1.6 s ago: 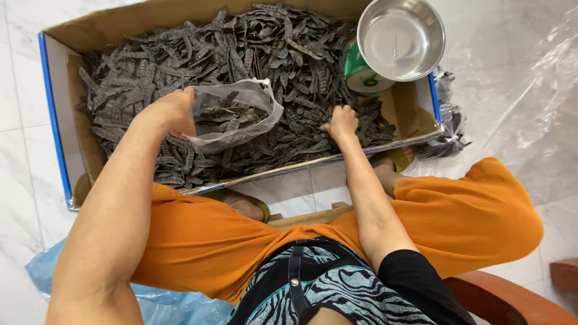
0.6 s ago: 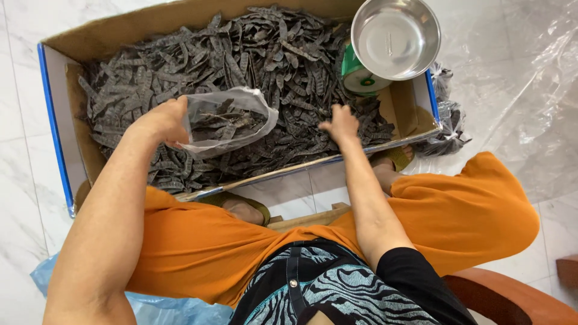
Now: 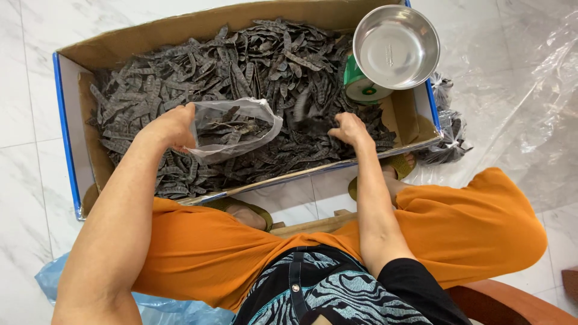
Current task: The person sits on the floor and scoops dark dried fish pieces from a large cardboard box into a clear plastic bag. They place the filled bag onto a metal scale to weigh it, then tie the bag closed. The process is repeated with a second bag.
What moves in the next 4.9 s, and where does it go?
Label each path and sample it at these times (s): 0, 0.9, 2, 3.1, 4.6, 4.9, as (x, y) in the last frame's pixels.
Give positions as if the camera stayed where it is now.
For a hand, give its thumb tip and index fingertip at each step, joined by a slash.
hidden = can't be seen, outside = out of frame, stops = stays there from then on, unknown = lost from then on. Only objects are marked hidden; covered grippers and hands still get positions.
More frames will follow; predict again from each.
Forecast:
handful of dark dried pieces: hidden hidden (316, 119) (221, 123) hidden hidden
right hand: (330, 134)/(337, 123) (308, 128)/(312, 124) (324, 135)/(327, 123) (223, 142)/(208, 114) (302, 132)/(295, 124) (306, 113)/(307, 107)

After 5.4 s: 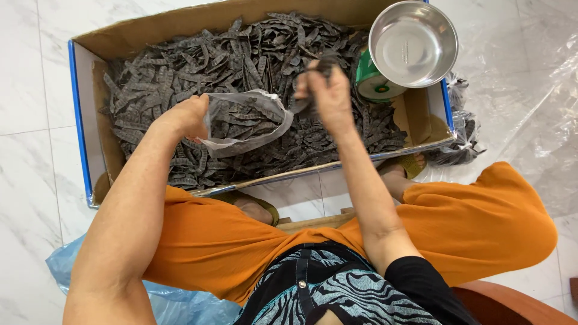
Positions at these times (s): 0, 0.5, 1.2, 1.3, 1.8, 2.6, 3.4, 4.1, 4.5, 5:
clear plastic bag: (246, 122) (247, 125) (245, 125) (245, 122) (246, 124) (245, 126) (246, 125) (246, 125) (245, 124) (235, 129)
handful of dark dried pieces: (320, 79) (222, 127) hidden hidden hidden hidden hidden hidden hidden hidden
handful of dark dried pieces: hidden hidden hidden hidden hidden hidden (325, 120) (321, 119) (299, 83) (229, 114)
right hand: (310, 76)/(308, 73) (222, 135)/(214, 114) (313, 141)/(312, 118) (309, 137)/(302, 121) (319, 132)/(316, 120) (310, 123)/(326, 109) (320, 124)/(321, 122) (311, 122)/(313, 120) (290, 88)/(290, 83) (240, 123)/(234, 102)

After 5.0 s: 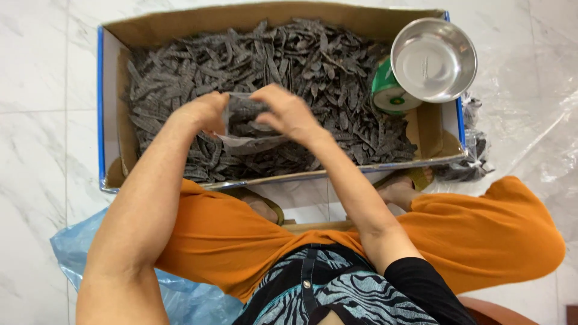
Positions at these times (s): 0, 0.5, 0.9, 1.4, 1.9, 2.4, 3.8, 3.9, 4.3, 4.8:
handful of dark dried pieces: hidden hidden hidden hidden (303, 133) (306, 136) (245, 115) (240, 107) hidden hidden
left hand: (218, 135)/(224, 111) (221, 132)/(224, 110) (220, 133)/(224, 108) (220, 134)/(226, 105) (219, 131)/(223, 107) (218, 132)/(223, 110) (215, 131)/(226, 104) (214, 128)/(228, 96) (212, 126)/(230, 95) (209, 123)/(227, 91)
right hand: (263, 119)/(259, 98) (320, 155)/(331, 147) (324, 124)/(331, 121) (316, 136)/(320, 133) (294, 142)/(312, 120) (308, 128)/(310, 130) (251, 118)/(248, 108) (248, 122)/(244, 111) (249, 121)/(244, 94) (289, 110)/(299, 97)

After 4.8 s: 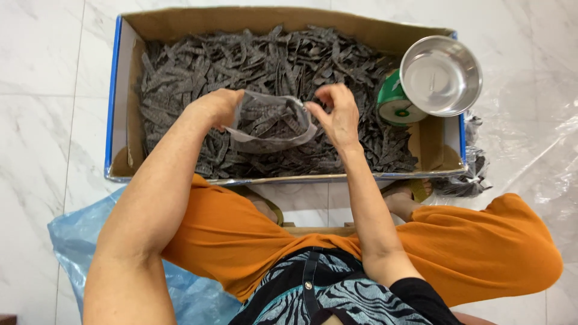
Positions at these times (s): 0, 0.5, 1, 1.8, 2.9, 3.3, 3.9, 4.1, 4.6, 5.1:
clear plastic bag: (270, 121) (280, 115) (351, 109) (442, 80) (423, 79) (423, 80) (430, 77) (430, 77) (430, 77) (441, 82)
left hand: (223, 122)/(242, 92) (282, 100)/(282, 82) (360, 94)/(384, 57) (324, 109)/(331, 87) (320, 110)/(325, 92) (318, 111)/(325, 93) (324, 110)/(331, 91) (327, 112)/(335, 94) (350, 112)/(357, 93) (452, 98)/(464, 87)
right hand: (302, 114)/(312, 102) (299, 112)/(299, 103) (386, 80)/(378, 82) (513, 36)/(503, 50) (463, 57)/(476, 67) (460, 61)/(475, 67) (382, 124)/(393, 117) (368, 135)/(387, 121) (379, 137)/(385, 133) (395, 135)/(398, 133)

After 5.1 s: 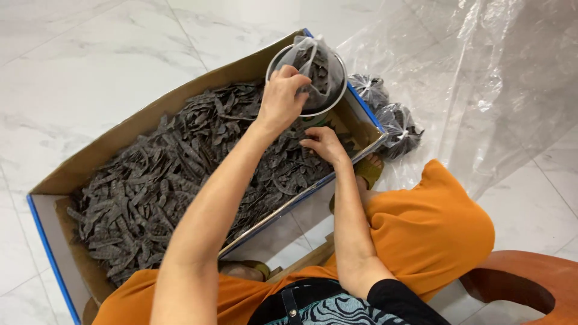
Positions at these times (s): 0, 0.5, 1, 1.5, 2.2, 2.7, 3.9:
clear plastic bag: (312, 70) (300, 75) (300, 75) (300, 75) (297, 71) (302, 71) (303, 68)
small bunch of dark dried pieces: (305, 140) (280, 139) (264, 167) (279, 159) (317, 54) (327, 46) (322, 58)
left hand: (305, 98)/(306, 83) (273, 151)/(267, 149) (261, 150)/(272, 156) (283, 162)/(286, 165) (317, 52)/(318, 51) (310, 55)/(313, 42) (302, 74)/(311, 64)
right hand: (301, 143)/(305, 137) (287, 134)/(283, 136) (264, 157)/(262, 150) (286, 130)/(283, 125) (337, 79)/(342, 60) (334, 80)/(343, 56) (334, 76)/(335, 58)

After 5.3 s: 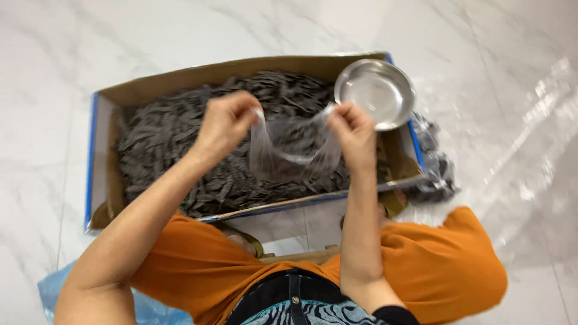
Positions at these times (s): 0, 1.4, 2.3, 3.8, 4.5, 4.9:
clear plastic bag: (293, 147) (257, 186) (266, 186) (276, 187) (284, 186) (281, 186)
left hand: (255, 114)/(259, 112) (270, 190)/(266, 182) (299, 219)/(299, 218) (272, 166)/(273, 162) (285, 163)/(290, 169) (275, 159)/(280, 160)
right hand: (329, 118)/(329, 118) (265, 158)/(265, 156) (269, 161)/(271, 159) (274, 154)/(275, 156) (286, 152)/(285, 149) (283, 168)/(282, 165)

